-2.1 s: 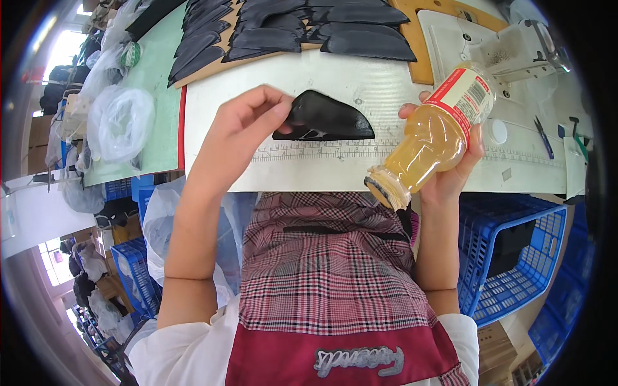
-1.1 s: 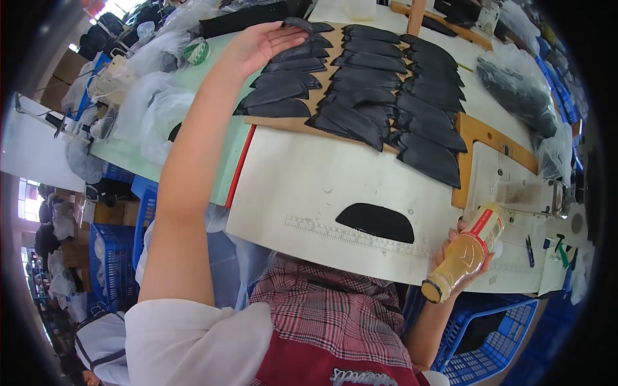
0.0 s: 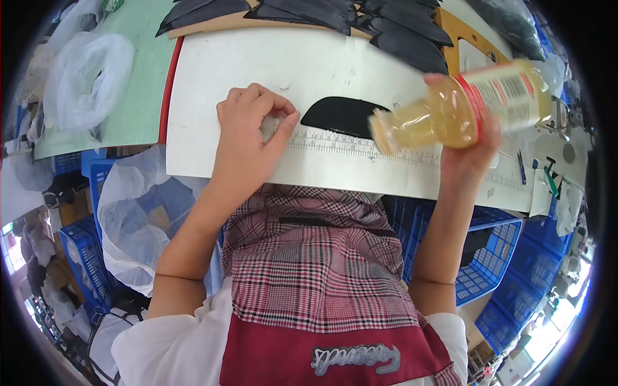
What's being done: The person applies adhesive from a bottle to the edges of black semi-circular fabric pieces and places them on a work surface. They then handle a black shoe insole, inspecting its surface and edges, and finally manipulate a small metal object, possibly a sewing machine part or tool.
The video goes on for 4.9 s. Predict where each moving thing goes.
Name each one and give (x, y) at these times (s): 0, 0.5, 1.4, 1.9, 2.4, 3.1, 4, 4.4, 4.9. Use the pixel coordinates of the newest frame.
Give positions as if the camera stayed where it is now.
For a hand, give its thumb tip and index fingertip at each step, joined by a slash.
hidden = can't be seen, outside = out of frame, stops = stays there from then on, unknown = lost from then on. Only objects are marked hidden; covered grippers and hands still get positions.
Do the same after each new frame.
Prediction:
plastic bottle of yellow adhesive: (464, 108) (409, 68) (515, 132) (437, 70) (517, 160) (461, 149) (456, 150) stops
left hand: (292, 122)/(286, 117) (305, 122)/(301, 118) (303, 123)/(298, 121) (303, 124)/(298, 121) (297, 124)/(297, 113) (299, 131)/(297, 108) (312, 118)/(312, 94) (326, 114)/(319, 95) (326, 116)/(319, 92)
right hand: (489, 114)/(467, 82) (340, 112)/(370, 74) (482, 132)/(505, 105) (373, 103)/(404, 56) (534, 168)/(532, 134) (499, 162)/(473, 116) (495, 167)/(466, 115) (497, 168)/(462, 115) (495, 169)/(458, 115)

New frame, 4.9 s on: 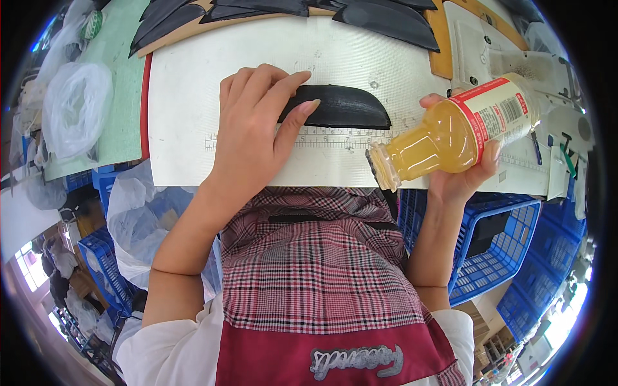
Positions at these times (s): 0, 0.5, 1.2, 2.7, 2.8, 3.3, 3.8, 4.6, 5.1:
plastic bottle of yellow adhesive: (457, 131) (452, 131) (453, 130) (447, 132) (448, 134) (451, 138) (454, 136) (458, 113) (390, 39)
black semi-circular fabric piece: (336, 107) (336, 107) (323, 107) outside outside outside outside hidden hidden
left hand: (311, 106)/(302, 83) (296, 106)/(287, 88) (263, 111)/(268, 109) outside outside (146, 11)/(150, 16) (140, 28)/(137, 33) (173, 56)/(170, 58) (283, 113)/(277, 107)
right hand: (502, 148)/(457, 91) (498, 151)/(451, 89) (499, 152)/(450, 90) (474, 155)/(436, 92) (475, 159)/(438, 97) (482, 162)/(447, 94) (487, 161)/(451, 93) (488, 124)/(452, 70) (316, 93)/(348, 52)

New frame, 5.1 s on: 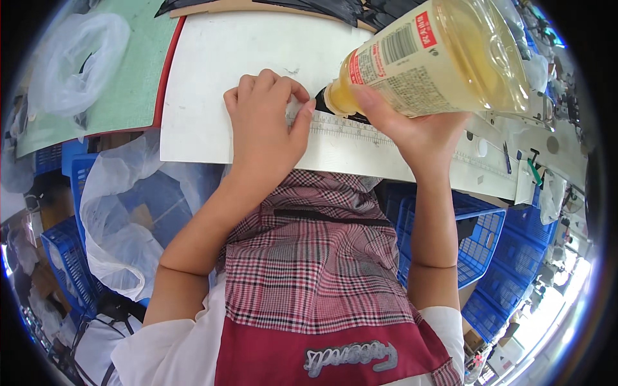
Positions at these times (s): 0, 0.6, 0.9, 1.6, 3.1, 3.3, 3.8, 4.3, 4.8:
plastic bottle of yellow adhesive: (425, 64) (433, 90) (493, 113) (440, 64) (453, 142) (452, 142) (448, 152) (446, 164) (422, 175)
black semi-circular fabric piece: (323, 101) (323, 101) (323, 101) (323, 101) (323, 101) (348, 108) (380, 95) (401, 97) (418, 91)
black semi-circular fabric piece: hidden hidden hidden hidden hidden hidden hidden (375, 133) (400, 129)
left hand: (304, 107)/(299, 100) (305, 110)/(302, 106) (301, 110)/(299, 108) (303, 111)/(300, 108) (304, 97)/(301, 86) (296, 104)/(291, 100) (359, 83)/(349, 88) (386, 69)/(377, 81) (395, 65)/(402, 79)
right hand: (359, 92)/(387, 65) (362, 122)/(391, 73) (452, 126)/(480, 99) (385, 95)/(416, 47) (489, 153)/(454, 113) (490, 157)/(454, 113) (483, 164)/(442, 118) (473, 173)/(426, 131) (425, 203)/(406, 137)

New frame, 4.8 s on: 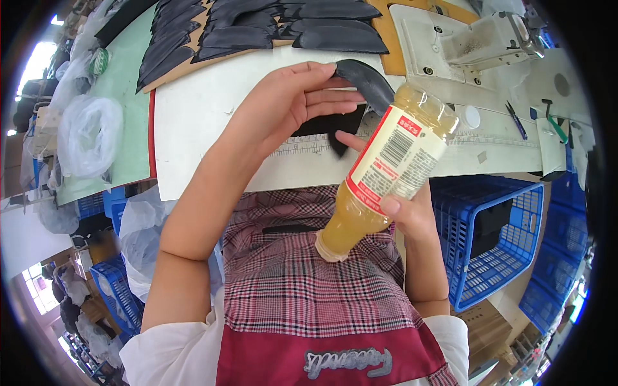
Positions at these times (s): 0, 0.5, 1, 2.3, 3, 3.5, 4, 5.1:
plastic bottle of yellow adhesive: (388, 169) (392, 170) (410, 169) (450, 177) (448, 174) (443, 172) (439, 170) (331, 72)
black semi-circular fabric piece: (367, 80) outside (163, 4) (169, 65) (169, 65) (169, 65) (169, 65) hidden
black semi-circular fabric piece: (348, 127) (350, 104) (366, 103) (379, 118) (362, 133) (323, 118) (312, 118) (290, 133)
left hand: (325, 65)/(346, 74) outside (133, 18)/(151, 14) (350, 156)/(355, 142) (320, 154)/(316, 131) (275, 119)/(271, 119) (264, 123)/(256, 128) (266, 136)/(263, 134)
right hand: (385, 201)/(371, 132) (394, 180)/(384, 132) (422, 173)/(406, 128) (476, 180)/(432, 146) (482, 176)/(437, 138) (476, 174)/(433, 134) (470, 173)/(428, 134) (285, 119)/(307, 76)

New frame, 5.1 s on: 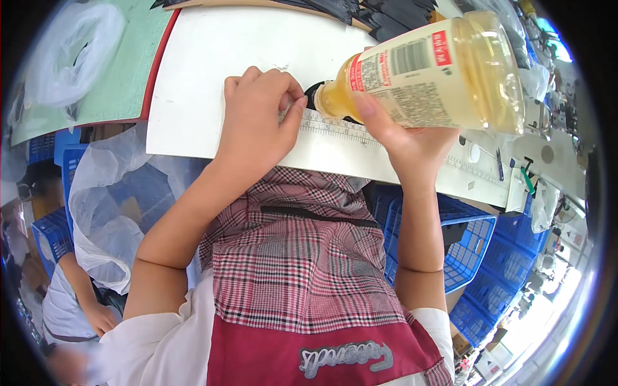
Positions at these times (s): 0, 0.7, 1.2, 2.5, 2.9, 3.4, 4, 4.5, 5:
plastic bottle of yellow adhesive: (420, 79) (482, 116) (398, 43) (451, 89) (451, 89) (449, 94) (447, 122) (446, 127) (439, 125)
black semi-circular fabric piece: (313, 95) (313, 95) (313, 95) (313, 95) (313, 95) (352, 109) (405, 18) outside (194, 12)
left hand: (297, 105)/(295, 102) (297, 102)/(293, 103) (297, 103)/(295, 103) (329, 91)/(318, 94) (328, 89)/(317, 93) (340, 89)/(328, 91) outside/(380, 2) outside (151, 21)/(147, 24)
right hand: (357, 99)/(387, 68) (449, 116)/(477, 98) (337, 76)/(369, 24) (476, 89)/(450, 65) (476, 89)/(448, 64) (474, 94)/(450, 69) (481, 129)/(445, 86) (484, 128)/(444, 92) (478, 121)/(429, 84)

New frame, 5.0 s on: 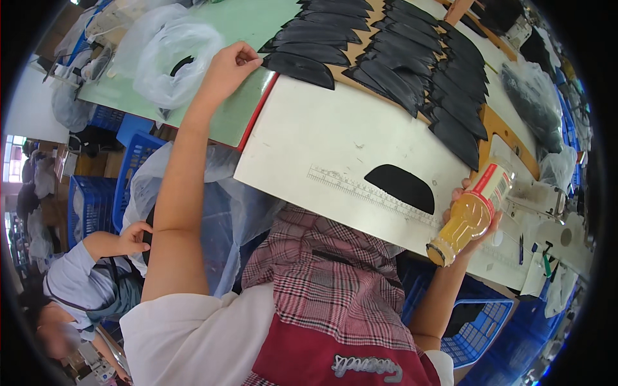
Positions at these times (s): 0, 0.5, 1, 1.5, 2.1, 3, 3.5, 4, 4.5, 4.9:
plastic bottle of yellow adhesive: (471, 214) (505, 200) (505, 203) (498, 199) (500, 197) (487, 149) (479, 157) (484, 164) (467, 185) (451, 204)
black shoe insole: (149, 236) (149, 236) (149, 236) (149, 236) (149, 236) (149, 236) (149, 236) (149, 236) (149, 236) (139, 260)
left hand: (259, 61)/(254, 61) (254, 54)/(256, 57) (308, 204)/(303, 201) (307, 259)/(299, 256) (336, 262)/(331, 255) (345, 261)/(343, 255) (333, 269)/(328, 263) (289, 255)/(284, 248) (148, 245)/(146, 242) (145, 234)/(144, 233)
right hand: (503, 214)/(471, 177) (500, 203)/(483, 178) (515, 202)/(504, 174) (508, 195)/(492, 163) (509, 189)/(495, 165) (499, 147)/(476, 126) (499, 158)/(472, 136) (502, 157)/(490, 139) (491, 192)/(455, 158) (376, 202)/(343, 187)

